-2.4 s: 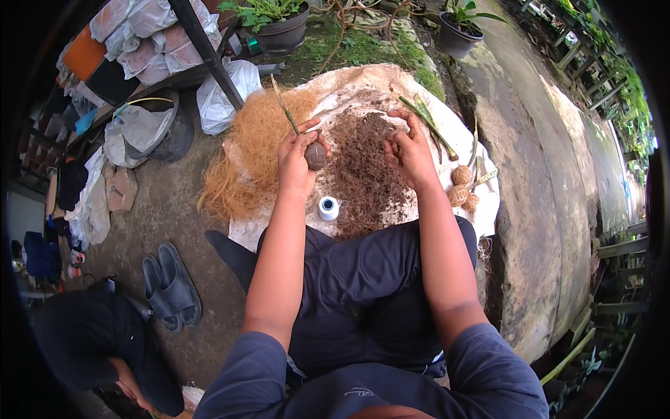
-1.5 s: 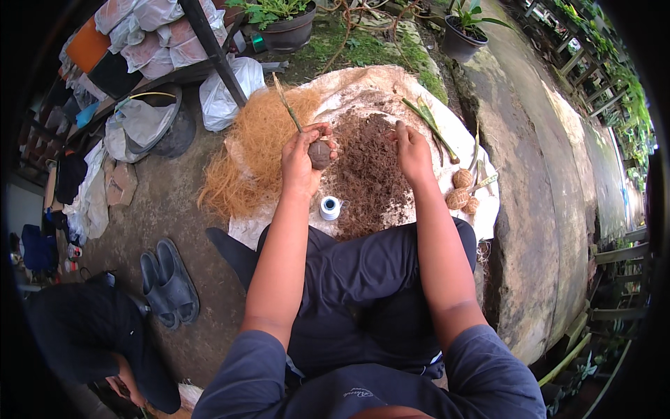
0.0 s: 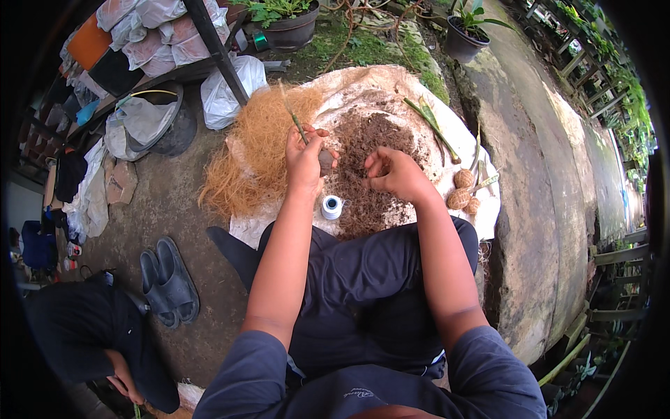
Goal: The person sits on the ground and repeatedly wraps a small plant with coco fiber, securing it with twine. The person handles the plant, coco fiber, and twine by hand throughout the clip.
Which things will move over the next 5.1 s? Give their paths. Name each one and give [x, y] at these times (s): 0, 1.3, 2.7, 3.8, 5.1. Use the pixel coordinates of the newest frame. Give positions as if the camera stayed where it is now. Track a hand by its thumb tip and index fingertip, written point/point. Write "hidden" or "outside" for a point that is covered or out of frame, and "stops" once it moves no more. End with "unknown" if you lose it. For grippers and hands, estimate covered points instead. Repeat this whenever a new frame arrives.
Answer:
small plant with soil ball: [322, 158] [363, 155] [354, 145] [361, 146] [333, 169]
left hand: [318, 133]/[312, 130] [357, 146]/[365, 131] [341, 144]/[353, 127] [352, 139]/[357, 127] [338, 145]/[337, 149]
right hand: [371, 175]/[370, 176] [370, 137]/[357, 137] [351, 147]/[350, 136] [374, 135]/[359, 131] [400, 132]/[403, 133]

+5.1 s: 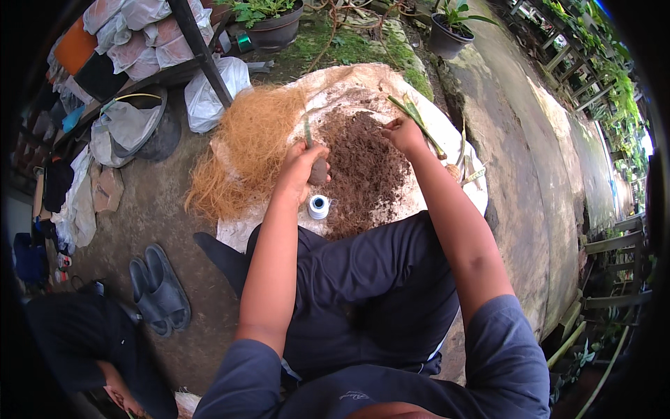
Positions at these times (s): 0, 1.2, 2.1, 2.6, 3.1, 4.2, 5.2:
small plant with soil ball: [317, 169] [318, 150] [326, 154] [335, 162] [336, 159] [338, 157] [359, 150]
left hand: [322, 145]/[321, 149] [333, 153]/[327, 135] [339, 163]/[332, 142] [339, 149]/[341, 148] [332, 146]/[340, 142] [328, 143]/[341, 138] [349, 158]/[336, 133]
right hand: [384, 130]/[387, 130] [379, 130]/[384, 127] [350, 154]/[350, 145] [350, 156]/[353, 149] [354, 142]/[353, 137] [373, 136]/[376, 132] [353, 141]/[355, 132]

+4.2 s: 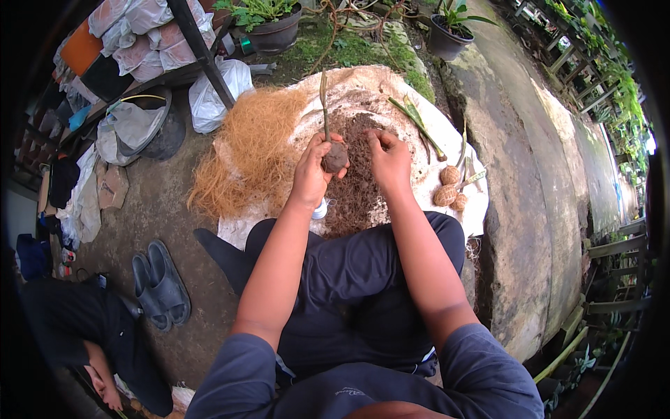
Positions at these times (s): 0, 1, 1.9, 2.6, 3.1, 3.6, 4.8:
small plant with soil ball: [334, 157] [355, 150] [377, 148] [365, 147] [337, 153] [331, 166] [352, 160]
left hand: [324, 143]/[338, 138] [345, 158]/[332, 133] [354, 195]/[359, 183] [337, 171]/[342, 154] [322, 142]/[341, 135] [298, 137]/[324, 132] [324, 150]/[333, 144]
right hand: [370, 137]/[374, 133] [349, 141]/[352, 132] [380, 129]/[380, 127] [367, 132]/[362, 129] [341, 143]/[341, 133] [341, 142]/[323, 150] [364, 131]/[344, 150]

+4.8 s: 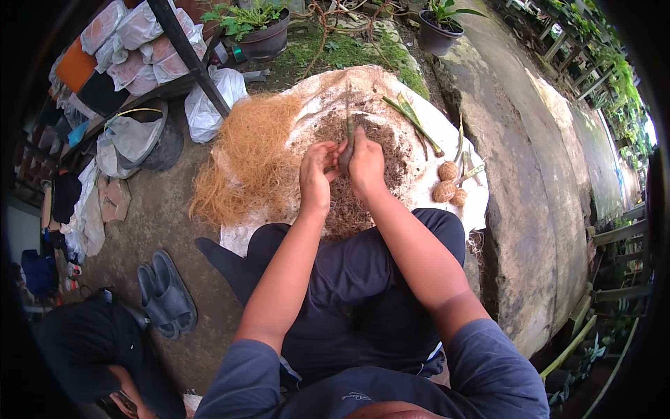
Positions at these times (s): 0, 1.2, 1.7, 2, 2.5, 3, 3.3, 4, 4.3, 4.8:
small plant with soil ball: [348, 157] [327, 164] [325, 165] [322, 161] [324, 159] [327, 155] [322, 154] [333, 166] [332, 162] [329, 160]
left hand: [320, 149]/[328, 143] [338, 156]/[331, 152] [330, 150]/[328, 150] [325, 146]/[320, 145] [322, 144]/[322, 143] [312, 140]/[326, 138] [314, 137]/[324, 137] [338, 151]/[341, 152] [335, 145]/[340, 147] [334, 143]/[337, 146]
right hand: [359, 128]/[339, 147] [383, 174]/[385, 163] [407, 119]/[405, 121] [402, 104]/[393, 102] [378, 125]/[376, 121] [353, 140]/[345, 132] [353, 132]/[346, 130] [341, 139]/[345, 139] [341, 132]/[341, 139] [345, 132]/[349, 136]

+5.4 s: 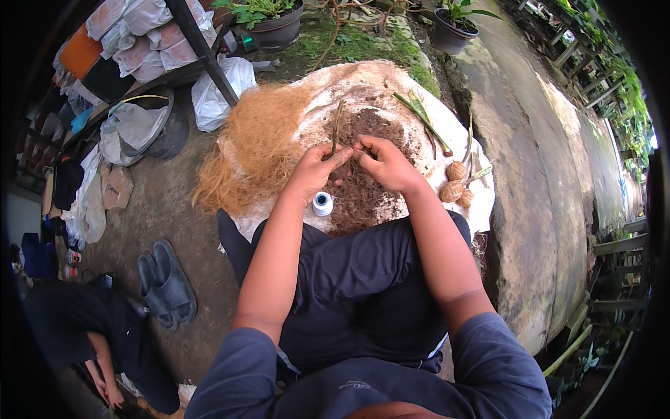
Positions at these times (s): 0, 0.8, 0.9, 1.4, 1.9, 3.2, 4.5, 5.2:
small plant with soil ball: [334, 162] [337, 163] [336, 162] [328, 158] [322, 157] [337, 159] [336, 157] [316, 156]
left hand: [348, 147]/[348, 155] [331, 140]/[335, 147] [331, 139]/[334, 146] [324, 138]/[327, 144] [323, 139]/[327, 144] [338, 139]/[344, 141] [338, 143]/[340, 138] [309, 137]/[316, 139]
right hand: [356, 155]/[357, 158] [353, 139]/[355, 142] [358, 136]/[361, 138] [401, 119]/[400, 125] [382, 147]/[387, 140] [351, 152]/[352, 142] [357, 139]/[361, 140] [392, 138]/[394, 140]

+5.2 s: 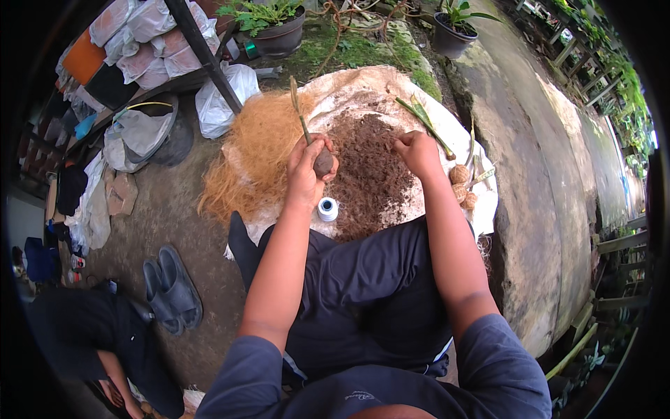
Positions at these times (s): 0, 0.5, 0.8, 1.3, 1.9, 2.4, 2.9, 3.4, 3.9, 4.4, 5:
small plant with soil ball: [322, 161] [324, 163] [333, 166] [336, 168] [348, 161] [352, 165] [349, 161] [351, 167] [351, 170] [339, 163] [310, 164]
left hand: [316, 142]/[323, 144] [316, 143]/[332, 146] [332, 148]/[341, 145] [296, 141]/[346, 147] [366, 175]/[354, 136] [361, 180]/[358, 139] [336, 150]/[342, 132] [331, 152]/[326, 141] [339, 156]/[349, 152] [326, 147]/[339, 147] [312, 146]/[308, 151]
right hand: [396, 143]/[399, 145] [408, 135]/[409, 137] [388, 142]/[398, 129] [331, 164]/[328, 147] [360, 147]/[344, 141] [346, 161]/[338, 158] [356, 144]/[342, 146] [355, 149]/[346, 148] [357, 154]/[347, 155] [352, 152]/[342, 145] [383, 142]/[389, 140]

